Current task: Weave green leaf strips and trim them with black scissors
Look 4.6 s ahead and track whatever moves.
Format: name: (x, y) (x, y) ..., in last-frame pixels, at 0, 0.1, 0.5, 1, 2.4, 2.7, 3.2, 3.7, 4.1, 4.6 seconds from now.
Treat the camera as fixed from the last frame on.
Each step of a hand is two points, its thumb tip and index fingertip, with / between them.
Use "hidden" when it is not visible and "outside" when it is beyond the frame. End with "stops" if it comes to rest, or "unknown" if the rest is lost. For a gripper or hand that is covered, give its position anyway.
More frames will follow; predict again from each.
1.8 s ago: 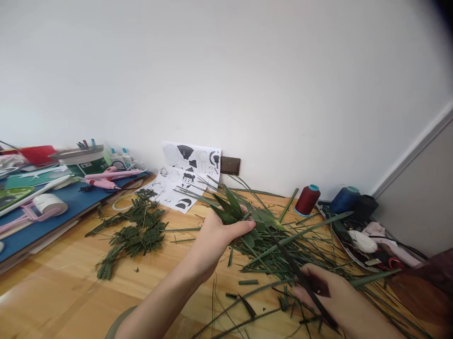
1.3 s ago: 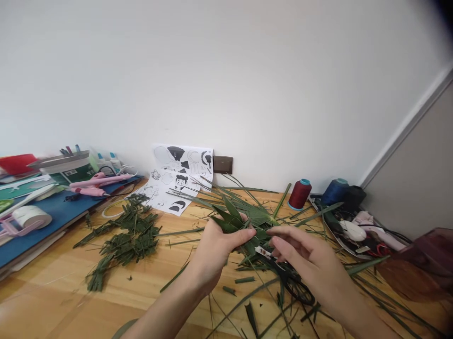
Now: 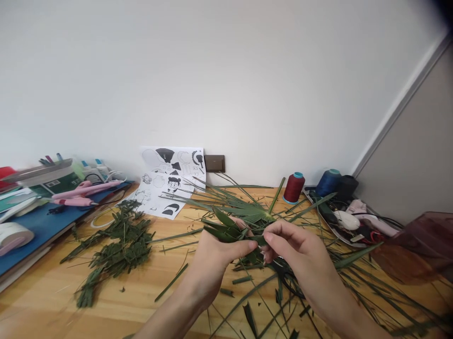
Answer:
woven green leaf piece: (236, 231) (236, 230) (237, 232) (237, 235) (235, 238) (235, 238) (238, 240) (235, 233) stops
left hand: (258, 241)/(251, 233) (259, 243)/(250, 232) (261, 246)/(253, 235) (262, 250)/(255, 238) (260, 249)/(249, 234) (261, 247)/(249, 233) (260, 243)/(249, 233) (256, 237)/(246, 230) stops
right hand: (265, 231)/(265, 244) (266, 233)/(266, 246) (267, 235)/(268, 248) (267, 238)/(269, 251) (267, 240)/(268, 250) (267, 241)/(269, 251) (264, 240)/(266, 251) (263, 237)/(264, 244) (267, 238)/(267, 247) (263, 237)/(262, 234)

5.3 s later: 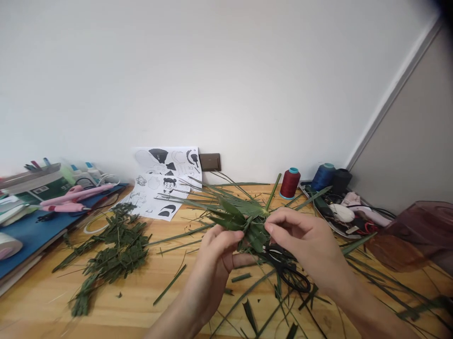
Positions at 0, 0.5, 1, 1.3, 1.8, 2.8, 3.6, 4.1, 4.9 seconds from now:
woven green leaf piece: (242, 223) (243, 222) (241, 224) (240, 225) (243, 221) (241, 222) (243, 225) (244, 226) (250, 248)
left hand: (243, 231)/(249, 225) (257, 239)/(251, 233) (256, 237)/(252, 239) (258, 238)/(257, 235) (255, 241)/(252, 235) (252, 232)/(251, 230) (239, 221)/(240, 227) (238, 221)/(238, 234) (255, 238)/(253, 250)
right hand: (267, 225)/(266, 232) (267, 224)/(266, 228) (262, 229)/(264, 230) (262, 230)/(262, 233) (263, 227)/(262, 234) (259, 229)/(256, 233) (260, 225)/(256, 225) (260, 224)/(260, 237) (257, 229)/(256, 236)

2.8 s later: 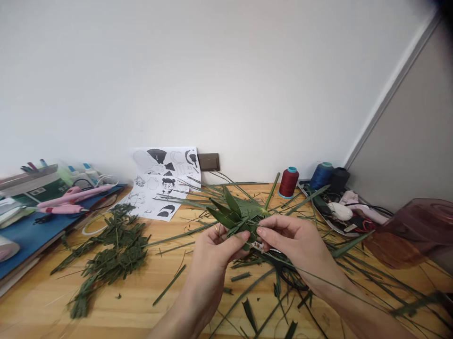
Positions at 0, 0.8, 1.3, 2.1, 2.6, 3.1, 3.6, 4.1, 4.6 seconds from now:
black scissors: (279, 261) (279, 261) (279, 261) (279, 261) (279, 261) (276, 256) (283, 244) (268, 247) (259, 245)
woven green leaf piece: (239, 221) (241, 224) (243, 225) (248, 247) (252, 252) (236, 234) (228, 229) (229, 237) (233, 240)
left hand: (250, 232)/(249, 229) (237, 220)/(239, 226) (237, 220)/(237, 233) (253, 237)/(251, 249) (257, 245)/(251, 245) (239, 222)/(232, 228) (235, 220)/(236, 222) (235, 221)/(237, 225) (238, 224)/(241, 227)
right hand: (257, 228)/(255, 232) (259, 224)/(255, 224) (259, 223)/(259, 236) (256, 228)/(254, 235) (254, 227)/(263, 246) (292, 266)/(287, 258) (298, 259)/(302, 258) (273, 278)/(274, 276) (265, 280)/(253, 261)

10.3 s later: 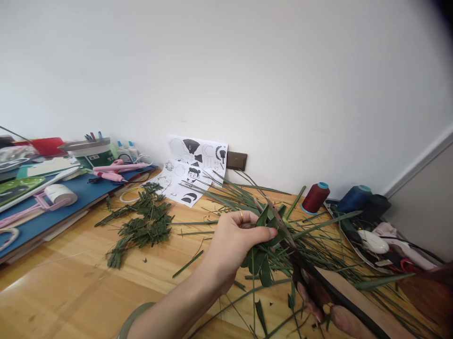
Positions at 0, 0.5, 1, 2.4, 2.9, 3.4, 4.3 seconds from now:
black scissors: hidden hidden (293, 256) hidden hidden (310, 259) (301, 261)
woven green leaf piece: (264, 245) (263, 247) (266, 245) (264, 240) (253, 241) (262, 217) (258, 225)
left hand: (280, 232)/(270, 233) (277, 233)/(269, 238) (279, 226)/(275, 233) (270, 231)/(261, 224) (264, 224)/(252, 218) (261, 219)/(258, 198) (256, 200)/(262, 213)

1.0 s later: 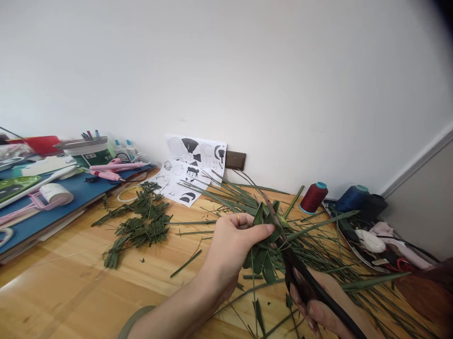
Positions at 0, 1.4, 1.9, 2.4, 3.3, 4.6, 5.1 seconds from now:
black scissors: (290, 256) hidden hidden (308, 259) (298, 260) hidden hidden
woven green leaf piece: (264, 245) (261, 240) (251, 241) (260, 217) (256, 224) (270, 249) (271, 252)
left hand: (277, 226)/(273, 233) (267, 231)/(259, 224) (262, 224)/(250, 217) (259, 219)/(256, 198) (254, 200)/(260, 213) (274, 229)/(264, 233) (275, 230)/(264, 236)

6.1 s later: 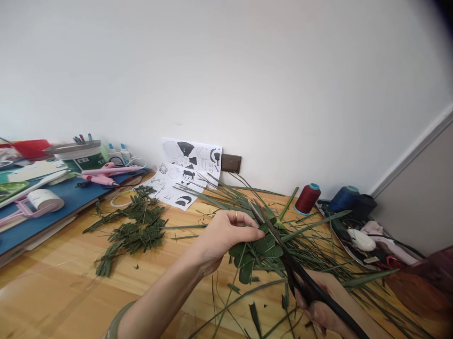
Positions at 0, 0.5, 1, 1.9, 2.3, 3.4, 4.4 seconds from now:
black scissors: (287, 257) (296, 247) (283, 245) (290, 253) (296, 263) (275, 274) (275, 274)
woven green leaf piece: (255, 250) (256, 218) (253, 219) (248, 215) (242, 209) (257, 332) (235, 237)
left hand: (265, 234)/(259, 234) (245, 223)/(252, 212) (259, 217)/(249, 210) (255, 214)/(249, 208) (243, 208)/(239, 206) (224, 248)/(232, 250) (226, 240)/(224, 238)
right hand: (310, 309)/(299, 312) (293, 276)/(309, 285) (282, 277)/(286, 287) (292, 286)/(305, 299) (292, 285)/(301, 291) outside/(256, 315) (264, 251)/(258, 253)

